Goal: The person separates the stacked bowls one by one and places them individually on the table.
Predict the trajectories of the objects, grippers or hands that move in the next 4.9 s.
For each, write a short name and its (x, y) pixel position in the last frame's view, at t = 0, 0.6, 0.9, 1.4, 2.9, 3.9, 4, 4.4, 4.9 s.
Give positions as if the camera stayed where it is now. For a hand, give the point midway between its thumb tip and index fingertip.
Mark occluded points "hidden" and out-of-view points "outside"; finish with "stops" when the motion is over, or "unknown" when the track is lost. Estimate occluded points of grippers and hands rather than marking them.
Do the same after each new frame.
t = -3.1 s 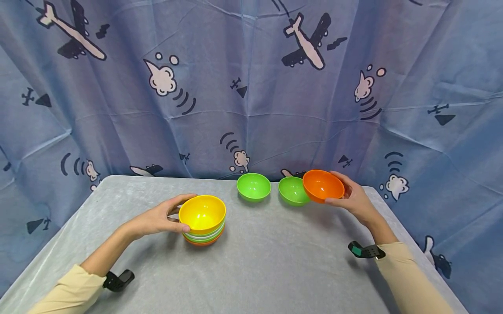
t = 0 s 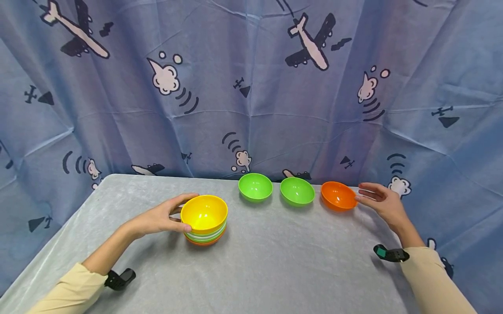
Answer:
right hand: (365, 191) (360, 192) (353, 190) (338, 187) (296, 186) (271, 189) (269, 189) (256, 193) (241, 198)

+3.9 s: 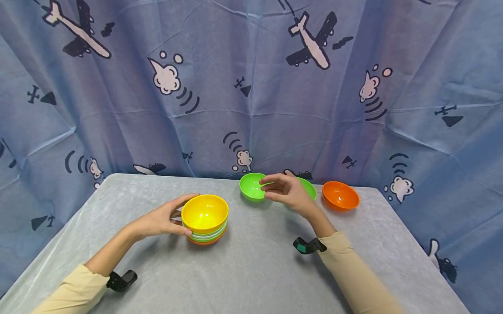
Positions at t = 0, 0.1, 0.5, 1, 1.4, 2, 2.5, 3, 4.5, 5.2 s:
yellow plastic bowl: (205, 215) (205, 215) (205, 215) (205, 215) (205, 215) (205, 214) (205, 214) (205, 211) (267, 195) (291, 203)
right hand: (272, 189) (269, 189) (257, 193) (242, 198) (232, 201) (221, 208) (220, 209) (221, 206) (281, 194) (305, 203)

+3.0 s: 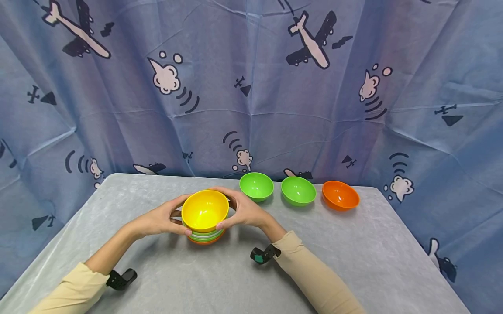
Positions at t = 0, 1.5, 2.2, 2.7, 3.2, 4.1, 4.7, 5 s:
yellow plastic bowl: (205, 211) (267, 195) (291, 203) (310, 209) (337, 207) (374, 204) (387, 209) (387, 208)
right hand: (221, 206) (280, 193) (305, 203) (324, 207) (349, 205) (388, 204) (401, 209) (401, 208)

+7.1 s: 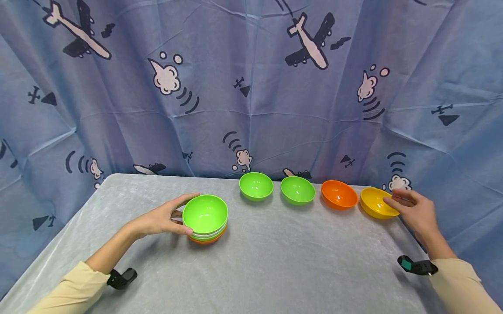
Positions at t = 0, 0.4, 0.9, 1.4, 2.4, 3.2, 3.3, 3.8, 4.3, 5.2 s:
right hand: (394, 195) (382, 189) (362, 184) (349, 182) (320, 179) (290, 178) (287, 179) (269, 183) (253, 188) (228, 206)

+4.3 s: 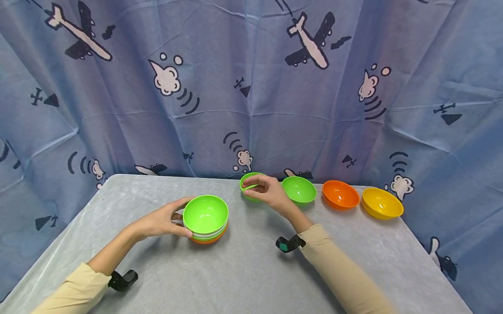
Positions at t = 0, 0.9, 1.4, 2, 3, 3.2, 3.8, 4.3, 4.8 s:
green plastic bowl: (206, 215) (206, 215) (206, 214) (205, 214) (210, 204) (214, 199) (233, 194) (251, 194) (269, 198)
right hand: (253, 188) (228, 207) (219, 211) (218, 212) (224, 202) (228, 197) (244, 191) (261, 191) (279, 195)

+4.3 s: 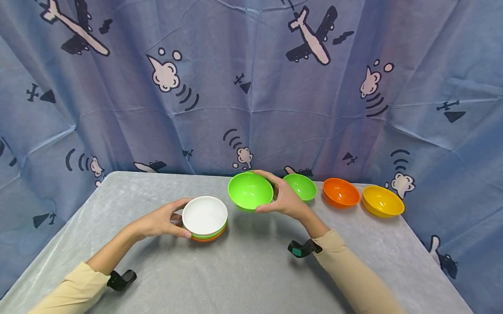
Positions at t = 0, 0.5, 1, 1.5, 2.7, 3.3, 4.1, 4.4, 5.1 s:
green plastic bowl: (251, 192) (269, 196) (289, 199) (308, 204) (341, 215) (378, 228) (397, 237) stops
right hand: (262, 189) (279, 194) (300, 197) (318, 201) (352, 214) (388, 223) (406, 231) (410, 234) (415, 228)

